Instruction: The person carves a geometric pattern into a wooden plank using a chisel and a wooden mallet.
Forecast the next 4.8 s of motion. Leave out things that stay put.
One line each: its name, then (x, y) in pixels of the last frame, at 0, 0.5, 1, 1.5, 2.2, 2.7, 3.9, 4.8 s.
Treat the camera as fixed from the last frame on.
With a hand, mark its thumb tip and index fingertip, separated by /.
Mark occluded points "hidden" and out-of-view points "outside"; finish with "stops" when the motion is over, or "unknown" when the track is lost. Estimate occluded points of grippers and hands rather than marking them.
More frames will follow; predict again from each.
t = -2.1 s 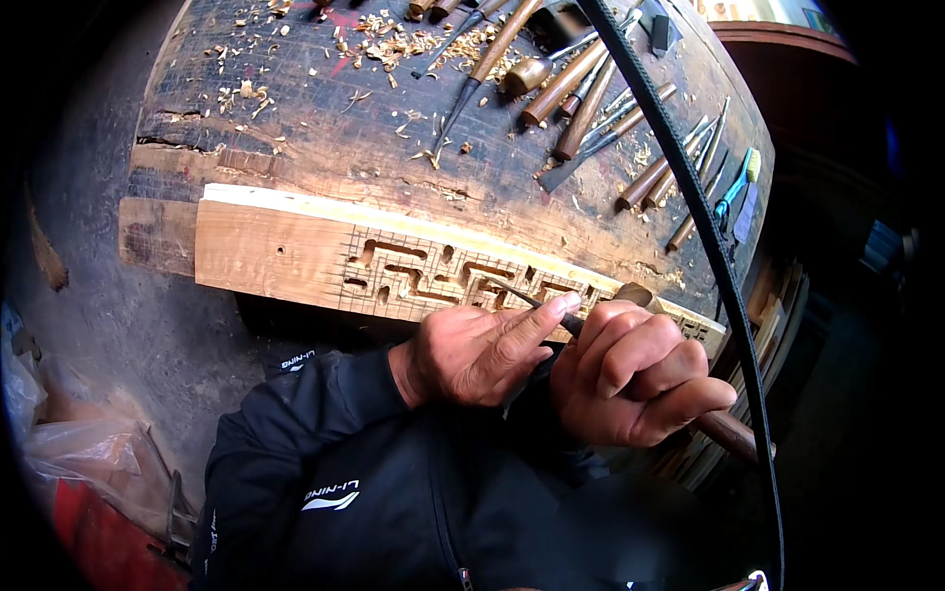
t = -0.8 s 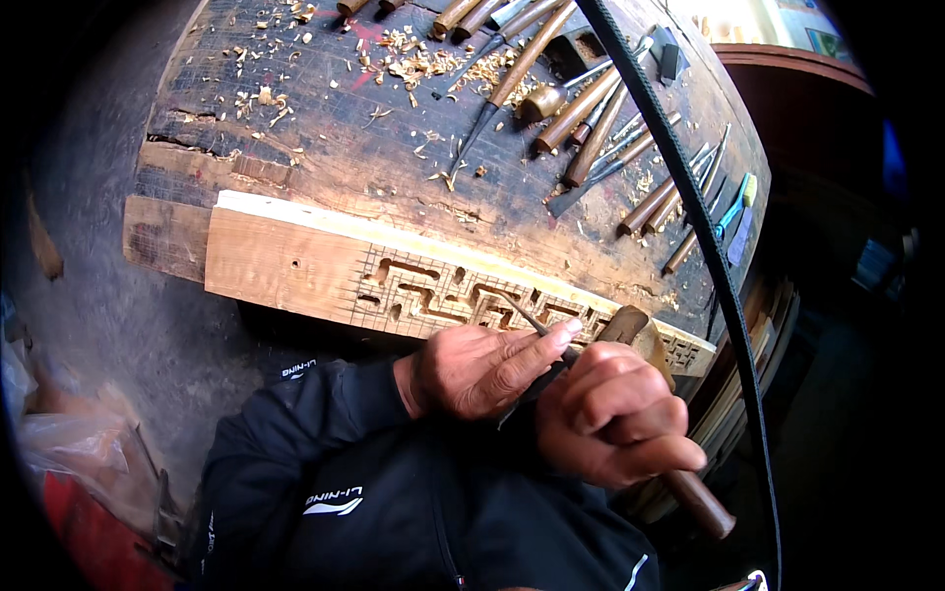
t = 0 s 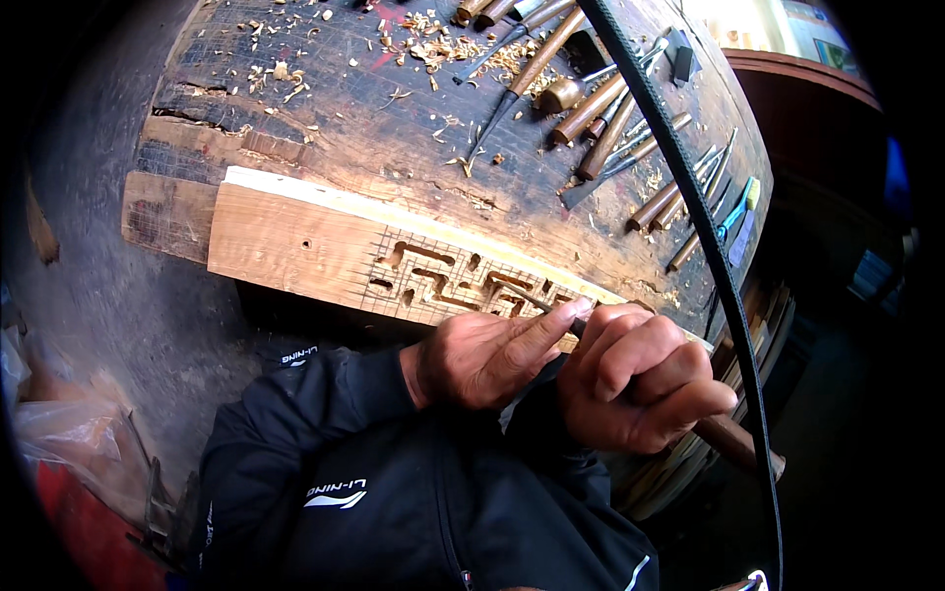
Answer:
long chisel with dark wooden handle: (579, 328) (576, 318) (594, 399) (604, 349) (591, 329) (573, 325) (588, 327) (591, 336)
left hand: (547, 349)/(567, 305) (548, 346)/(564, 300) (540, 359)/(544, 314) (546, 355)/(585, 330) (538, 361)/(568, 316) (539, 356)/(561, 312) (548, 345)/(569, 306) (548, 352)/(576, 315)
right hand: (735, 403)/(632, 400) (736, 392)/(640, 390) (676, 441)/(570, 394) (744, 435)/(660, 420) (745, 403)/(650, 393) (721, 410)/(615, 388) (742, 383)/(651, 395) (726, 429)/(635, 408)

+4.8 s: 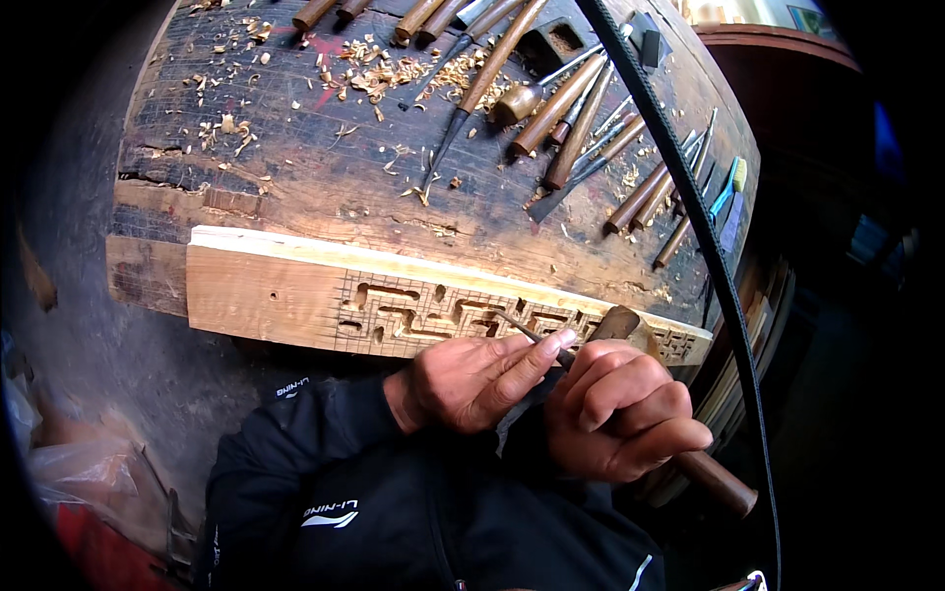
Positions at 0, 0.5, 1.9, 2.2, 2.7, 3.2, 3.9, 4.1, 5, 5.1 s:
long chisel with dark wooden handle: (567, 359) (559, 350) (572, 357) (568, 385) (557, 444) (551, 429) (569, 399) (572, 395) (556, 398) (557, 397)
left hand: (531, 372)/(552, 337) (531, 370)/(545, 331) (530, 374)/(557, 334) (523, 374)/(539, 334) (516, 413)/(560, 399) (517, 393)/(545, 372) (522, 362)/(554, 341) (521, 358)/(551, 336) (516, 368)/(546, 345) (514, 363)/(545, 341)
right hand: (710, 450)/(614, 431) (716, 425)/(613, 416) (727, 427)/(629, 427) (659, 466)/(574, 424) (631, 582)/(572, 526) outside/(576, 522) (676, 557)/(600, 496) (689, 552)/(608, 493) (672, 554)/(599, 501) (674, 551)/(599, 497)

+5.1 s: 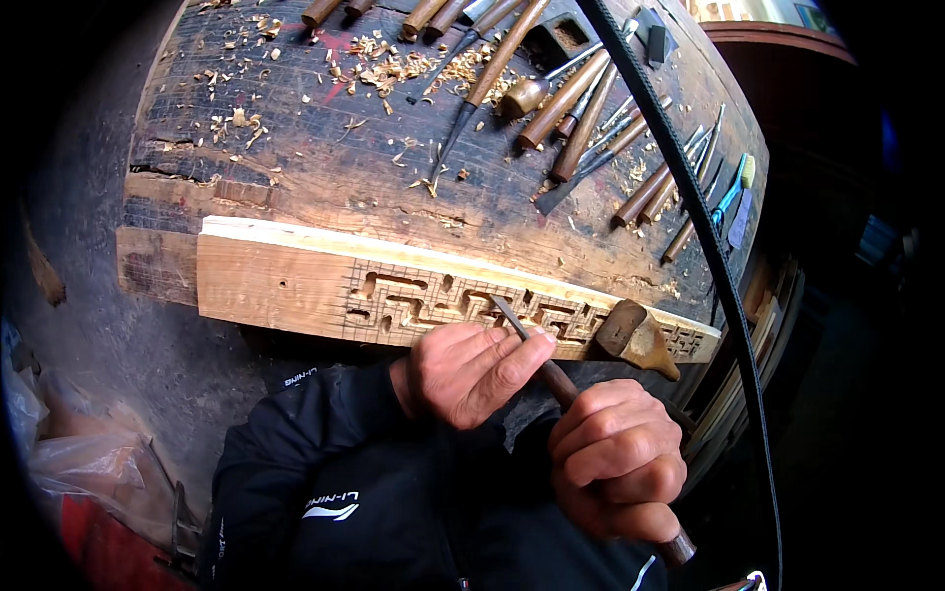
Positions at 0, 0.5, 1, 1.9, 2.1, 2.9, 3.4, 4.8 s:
long chisel with dark wooden handle: (560, 386) (554, 351) (551, 388) (540, 394) (543, 391) (552, 402) (561, 398) (575, 417)
left hand: (519, 354)/(548, 330) (529, 342)/(542, 308) (516, 358)/(541, 337) (511, 365)/(536, 347) (509, 367)/(540, 340) (519, 356)/(531, 316) (531, 368)/(563, 341) (529, 377)/(563, 352)
right hand: (674, 543)/(600, 488) (718, 475)/(616, 443) (669, 545)/(592, 491) (648, 553)/(576, 495) (651, 555)/(576, 494) (629, 516)/(568, 467) (644, 551)/(586, 495) (641, 579)/(620, 521)

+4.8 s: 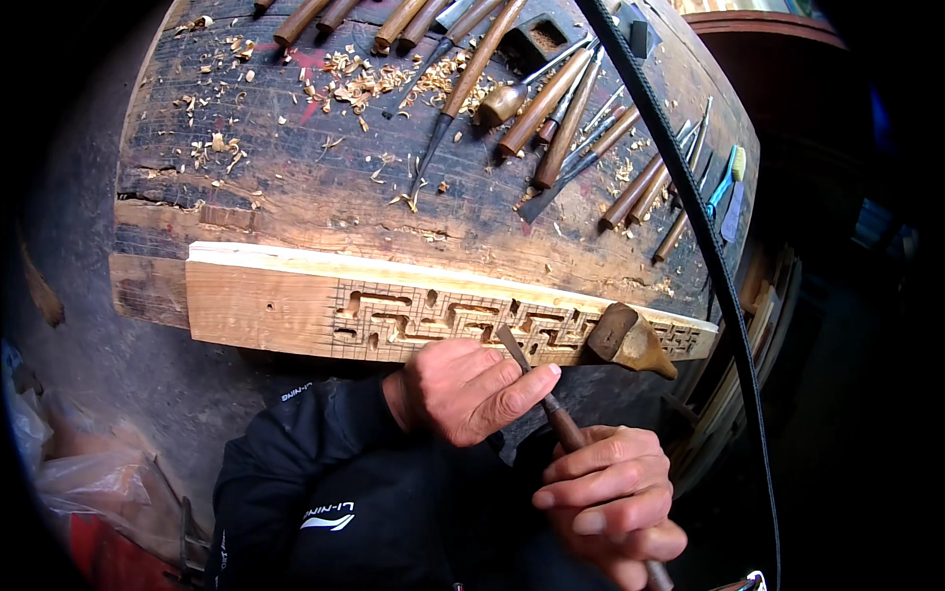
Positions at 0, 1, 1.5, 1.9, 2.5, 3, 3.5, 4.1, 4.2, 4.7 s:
long chisel with dark wooden handle: (565, 426) (567, 380) (557, 401) (565, 376) (584, 398) (236, 279) (269, 298) (274, 313) stops
wooden mallet: (628, 338) (628, 338) (628, 338) (628, 338) (628, 338) (628, 338) (619, 315) (691, 351) (691, 358) (661, 357)
left hand: (521, 385)/(552, 360) (517, 355)/(543, 323) (516, 375)/(541, 344) (518, 363)/(541, 336) (485, 336)/(515, 300) (380, 293)/(374, 275) (414, 299)/(411, 288) stops
right hand: (635, 585)/(613, 527) (689, 543)/(623, 484) (606, 566)/(592, 507) (706, 509)/(632, 474) (665, 478)/(581, 427) (598, 314)/(654, 283) (599, 334)/(651, 298) (648, 353)/(671, 346) (649, 356)/(668, 347) (645, 359)/(638, 341)

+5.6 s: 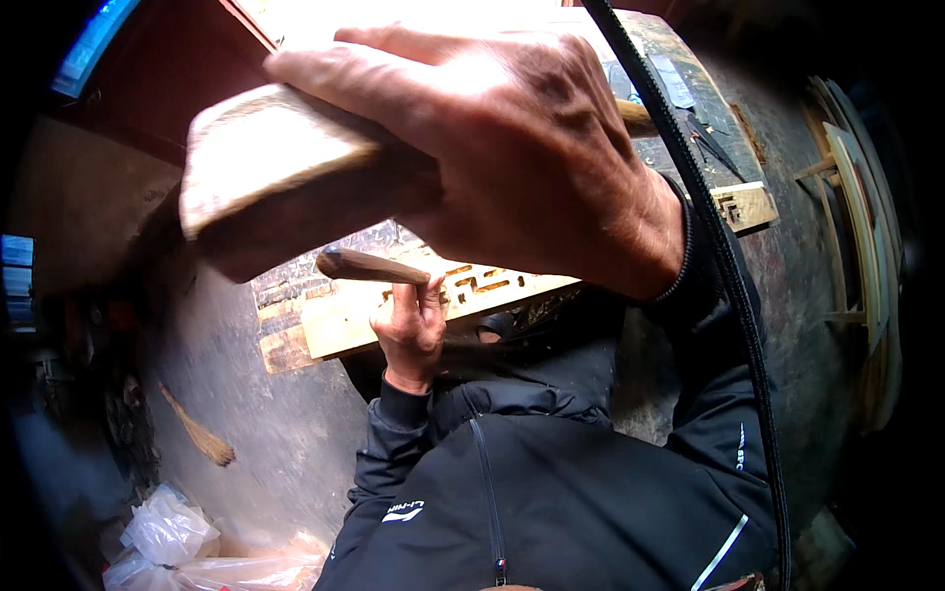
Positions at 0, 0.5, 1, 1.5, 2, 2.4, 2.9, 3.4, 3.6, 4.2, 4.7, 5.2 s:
long chisel with dark wooden handle: (387, 270) (394, 263) (401, 256) (393, 256) (404, 261) (319, 339) (344, 327) (580, 279) (554, 282) (537, 274) (536, 275) (512, 254)
wooden mallet: (347, 177) (373, 219) (360, 197) (312, 148) (357, 206) (426, 192) (493, 169) (603, 213) (613, 212) (597, 208) (592, 208) (625, 187)
left hand: (434, 275)/(423, 269) (443, 276)/(433, 262) (433, 277)/(429, 276) (438, 278)/(430, 280) (437, 279)/(431, 277) (385, 297)/(378, 296) (409, 297)/(402, 282) (549, 298)/(557, 259) (548, 297)/(541, 255) (535, 285)/(515, 245) (532, 286)/(511, 244) (521, 275)/(486, 233)
right hand: (366, 168)/(310, 79) (373, 228)/(325, 140) (384, 189)/(347, 119) (359, 194)/(349, 112) (390, 166)/(355, 124) (458, 166)/(381, 106) (516, 193)/(494, 124) (592, 236)/(605, 202) (596, 235)/(608, 212) (579, 229)/(592, 207) (574, 231)/(588, 207) (603, 249)/(626, 184)

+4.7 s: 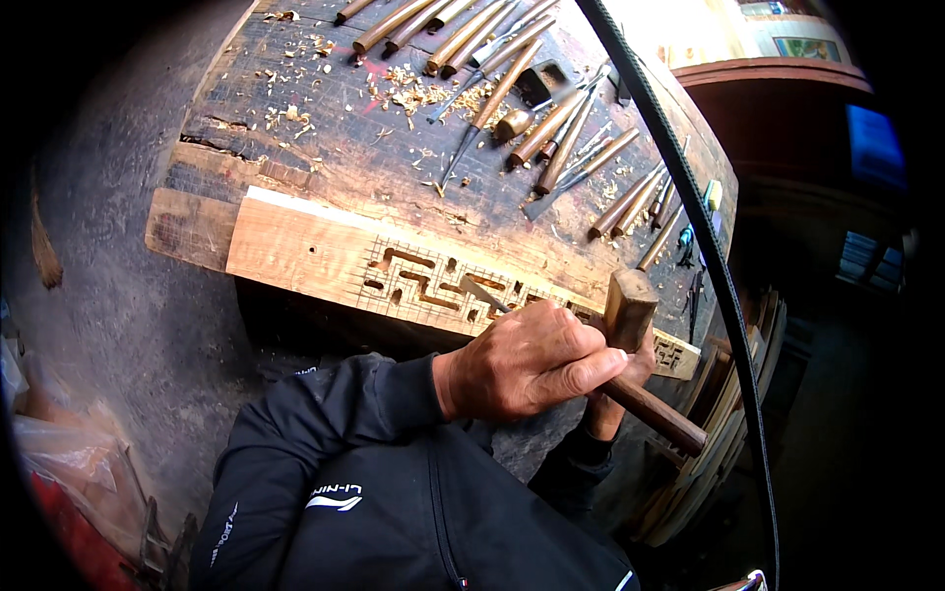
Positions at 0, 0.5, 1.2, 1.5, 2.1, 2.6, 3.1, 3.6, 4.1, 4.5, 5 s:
long chisel with dark wooden handle: (614, 389) (620, 365) (592, 328) (590, 392) (588, 389) (598, 374) (598, 326) (594, 404) (592, 404) (598, 391) (608, 366)
wooden mallet: (629, 313) (685, 345) (764, 398) (744, 453) (745, 469) (767, 504) (834, 496) (752, 441) (748, 458) (750, 450) (777, 450)
left hand: (586, 379)/(625, 355) (593, 371)/(630, 341) (569, 344)/(579, 311) (570, 374)/(589, 361) (564, 373)/(585, 355) (570, 360)/(584, 339) (563, 328)/(587, 302) (580, 403)/(592, 372) (575, 407)/(591, 370) (581, 393)/(595, 359) (588, 373)/(607, 339)
right hand: (599, 316)/(619, 303) (635, 372)/(681, 338) (717, 353)/(780, 351) (709, 398)/(760, 387) (713, 409)/(788, 405) (743, 430)/(821, 437) (816, 441)/(873, 433) (720, 399)/(770, 397) (720, 409)/(781, 407) (721, 403)/(782, 400) (743, 401)/(813, 395)

